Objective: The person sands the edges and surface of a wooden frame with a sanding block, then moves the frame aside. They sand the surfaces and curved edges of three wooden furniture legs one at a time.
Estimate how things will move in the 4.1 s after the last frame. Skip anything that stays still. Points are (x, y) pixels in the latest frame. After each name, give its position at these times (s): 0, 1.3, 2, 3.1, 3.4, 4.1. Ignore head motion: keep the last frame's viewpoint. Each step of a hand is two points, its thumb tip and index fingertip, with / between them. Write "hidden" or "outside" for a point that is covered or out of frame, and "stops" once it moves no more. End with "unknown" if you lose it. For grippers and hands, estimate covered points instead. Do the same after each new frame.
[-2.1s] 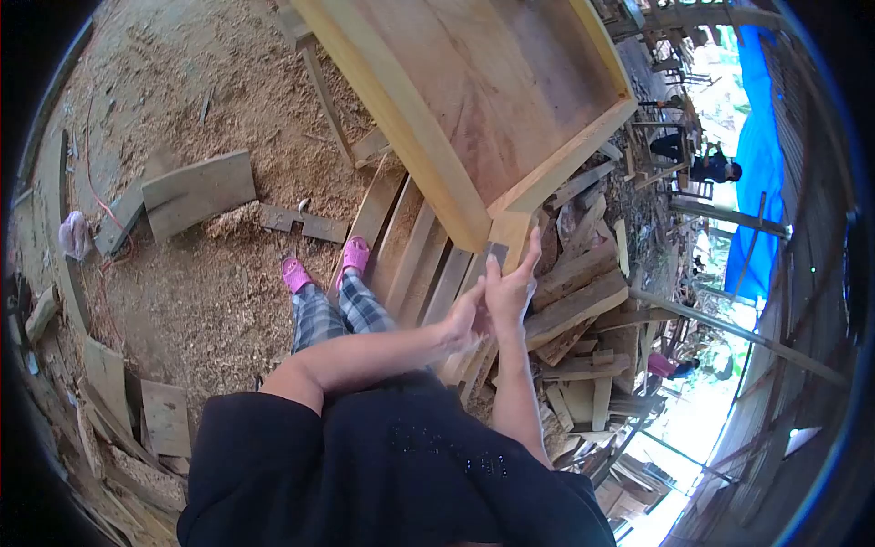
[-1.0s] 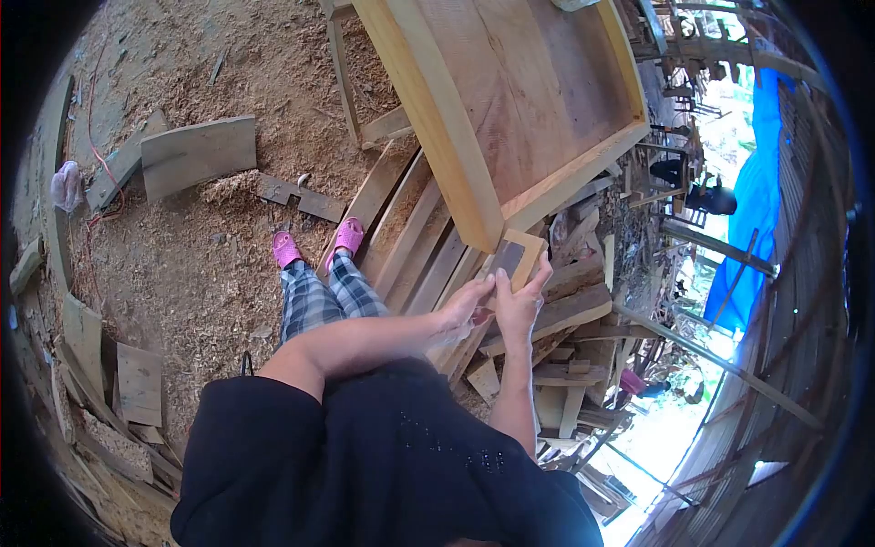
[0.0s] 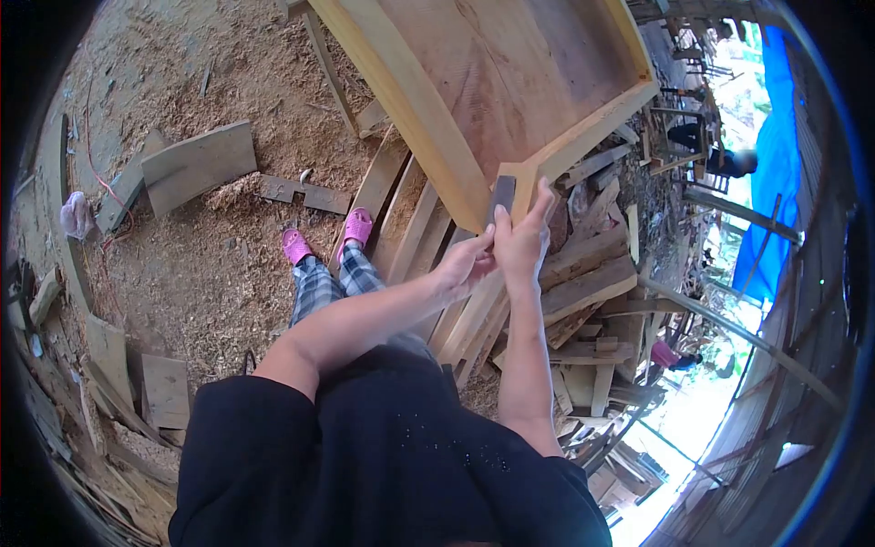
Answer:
wooden sanding block with gray sandpaper: (509, 200) (500, 237) (505, 230) (508, 224) (515, 206) (511, 200)
left hand: (492, 232)/(502, 243) (479, 259)/(485, 279) (485, 258)/(496, 273) (479, 257)/(488, 272) (484, 231)/(489, 250) (479, 237)/(483, 259)
right hand: (499, 209)/(542, 181) (492, 247)/(537, 223) (498, 238)/(541, 211) (497, 238)/(545, 211) (504, 216)/(553, 191) (500, 210)/(547, 180)

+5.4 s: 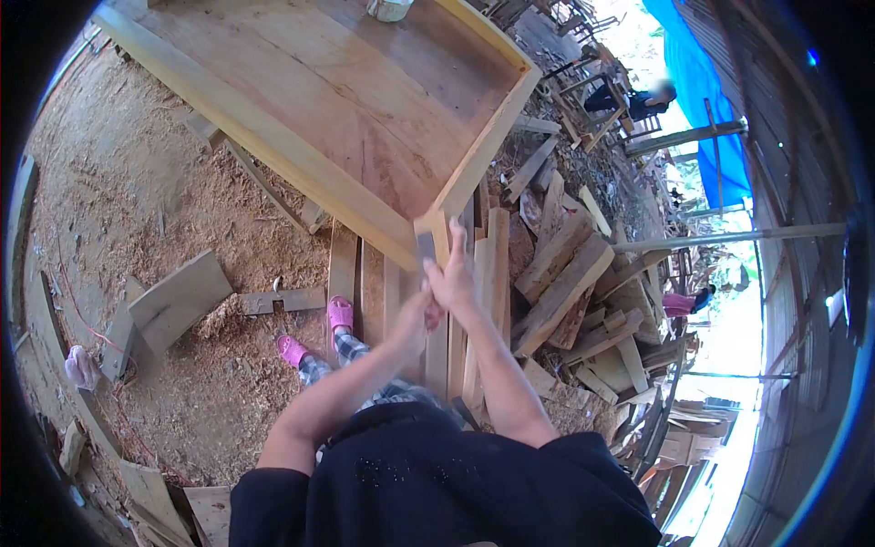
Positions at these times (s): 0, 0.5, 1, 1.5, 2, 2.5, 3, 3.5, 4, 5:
wooden sanding block with gray sandpaper: (433, 248) (437, 258) (433, 222) (435, 233) (440, 262) (452, 297) (473, 330) (476, 285) (489, 261) (472, 241)
left hand: (422, 278)/(432, 295) (427, 289)/(436, 312) (428, 266)/(438, 286) (424, 268)/(435, 287) (430, 295)/(438, 316) (412, 300)/(416, 311) (410, 287)/(429, 254) (426, 278)/(432, 258) (422, 280)/(431, 271) (431, 232)/(423, 227)
right hand: (428, 262)/(455, 221) (430, 266)/(459, 227) (428, 244)/(454, 204) (431, 245)/(459, 204) (434, 274)/(460, 237) (448, 317)/(472, 277) (468, 334)/(496, 310) (475, 288)/(503, 265) (490, 263)/(512, 242) (467, 250)/(498, 217)

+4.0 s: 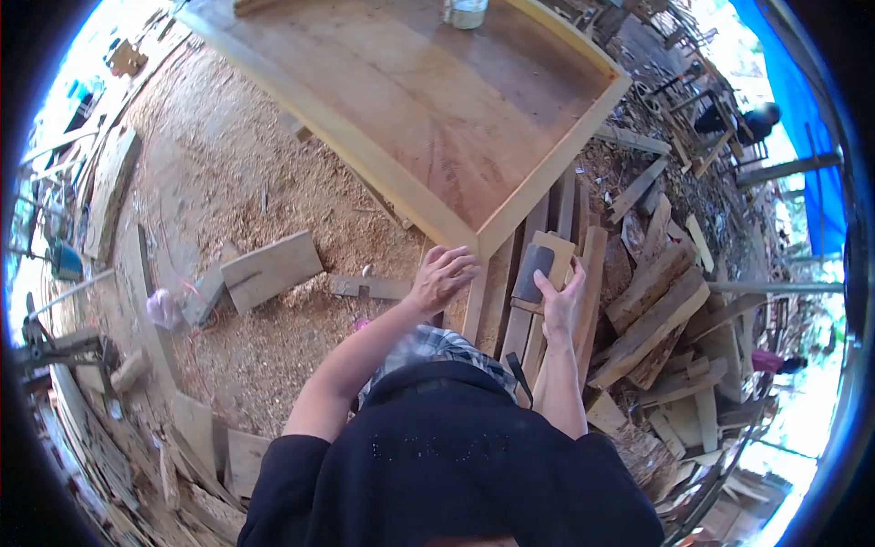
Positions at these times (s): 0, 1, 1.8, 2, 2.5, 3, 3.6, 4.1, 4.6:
wooden sanding block with gray sandpaper: (541, 272) (521, 247) (511, 246) (504, 250) (494, 244) (483, 244) (508, 280) (488, 255) (487, 235)
left hand: (468, 281)/(478, 273) (484, 234)/(477, 229) (480, 219)/(473, 219) (488, 212)/(482, 213) (499, 202)/(493, 200) (464, 257)/(469, 274) (490, 290)/(491, 287) (473, 289)/(471, 287) (468, 246)/(465, 219)
right hand: (540, 273)/(572, 255) (516, 257)/(553, 226) (507, 257)/(541, 221) (497, 261)/(530, 219) (488, 259)/(513, 215) (478, 239)/(511, 223) (493, 278)/(513, 266) (481, 265)/(507, 259) (476, 248)/(505, 242)

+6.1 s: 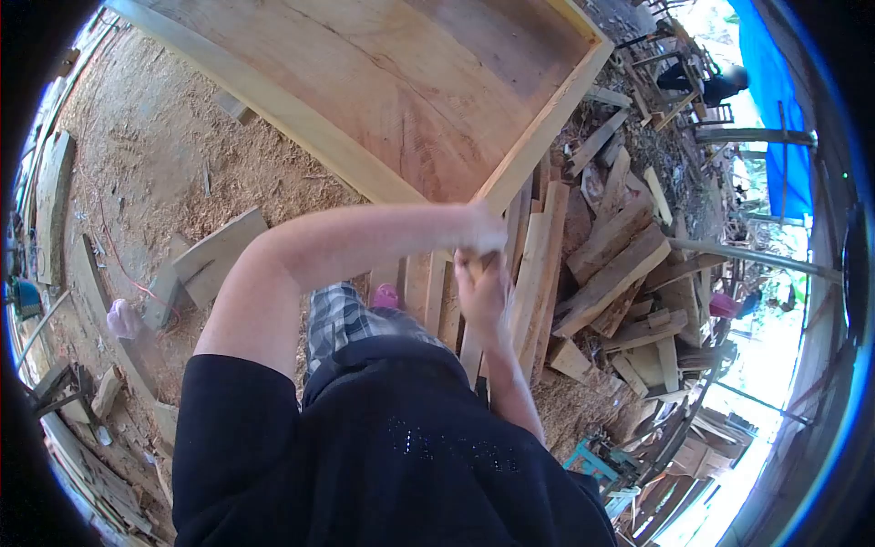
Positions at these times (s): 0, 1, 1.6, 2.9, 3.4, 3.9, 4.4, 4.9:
wooden sanding block with gray sandpaper: (480, 252) (485, 221) (477, 233) (488, 206) (524, 334) (483, 269) (382, 165) (331, 127)
left hand: (456, 254)/(479, 245) (461, 231)/(481, 222) (458, 238)/(478, 229) (471, 208)/(485, 202) (437, 291)/(472, 253) (403, 281)/(428, 240) (333, 186)/(335, 180) (327, 169)/(327, 161)
right hand: (460, 263)/(483, 248) (464, 238)/(491, 225) (461, 244)/(488, 231) (467, 224)/(493, 211) (513, 339)/(532, 335) (479, 284)/(503, 275) (381, 182)/(401, 155) (333, 147)/(353, 117)

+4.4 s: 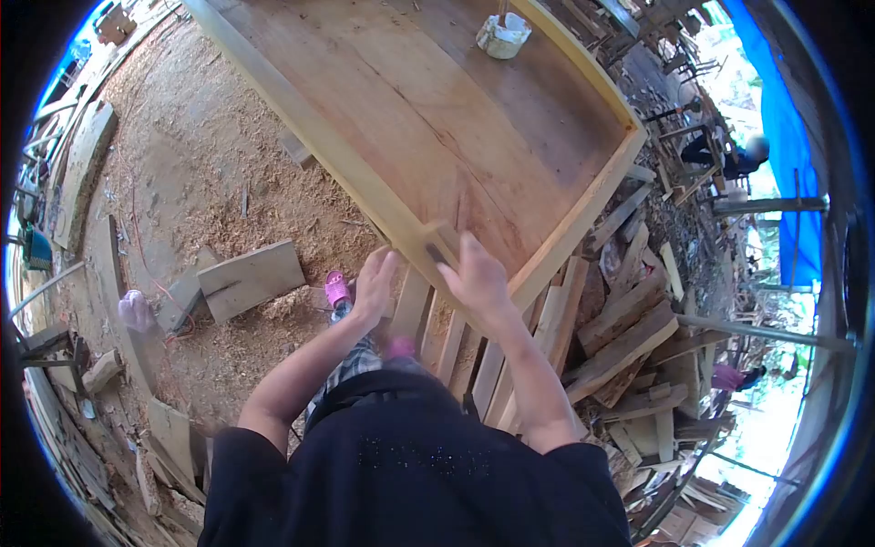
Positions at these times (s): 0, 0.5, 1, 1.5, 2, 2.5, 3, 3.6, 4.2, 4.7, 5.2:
wooden sanding block with gray sandpaper: (444, 250) (401, 205) (552, 340) (480, 300) (389, 199) (379, 201) (436, 248) (292, 95) (449, 190) (383, 94) (381, 114)
left hand: (391, 256)/(392, 249) (389, 240)/(385, 228) (461, 315)/(462, 273) (394, 254)/(390, 216) (362, 210)/(360, 200) (358, 232)/(370, 240) (372, 236)/(381, 244) (330, 186)/(331, 192) (346, 162)/(302, 155) (309, 103)/(268, 108) (275, 73)/(250, 85)
right hand: (442, 266)/(462, 244) (401, 225)/(423, 200) (538, 353)/(561, 339) (475, 315)/(499, 296) (383, 214)/(409, 186) (377, 218)/(398, 192) (429, 269)/(453, 229) (292, 107)/(307, 84) (443, 206)/(470, 190) (378, 105)/(400, 90) (374, 128)/(397, 112)

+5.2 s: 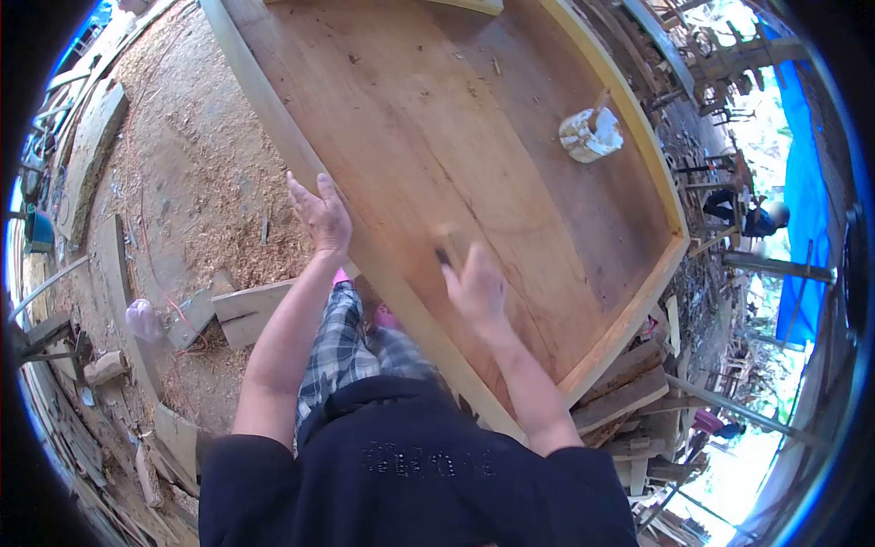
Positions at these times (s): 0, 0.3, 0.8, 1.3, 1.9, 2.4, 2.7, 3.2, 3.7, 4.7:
wooden sanding block with gray sandpaper: (453, 252) (428, 146) (467, 298) (430, 224) (384, 124) (456, 266) (436, 149) (474, 221) (490, 312) (464, 153)
right hand: (444, 270)/(471, 253) (419, 166)/(442, 152) (459, 317)/(488, 295) (423, 242)/(450, 219) (376, 144)/(401, 116) (449, 287)/(481, 256) (428, 172)/(454, 144) (462, 238)/(496, 208) (477, 327)/(506, 309) (453, 168)/(480, 153)

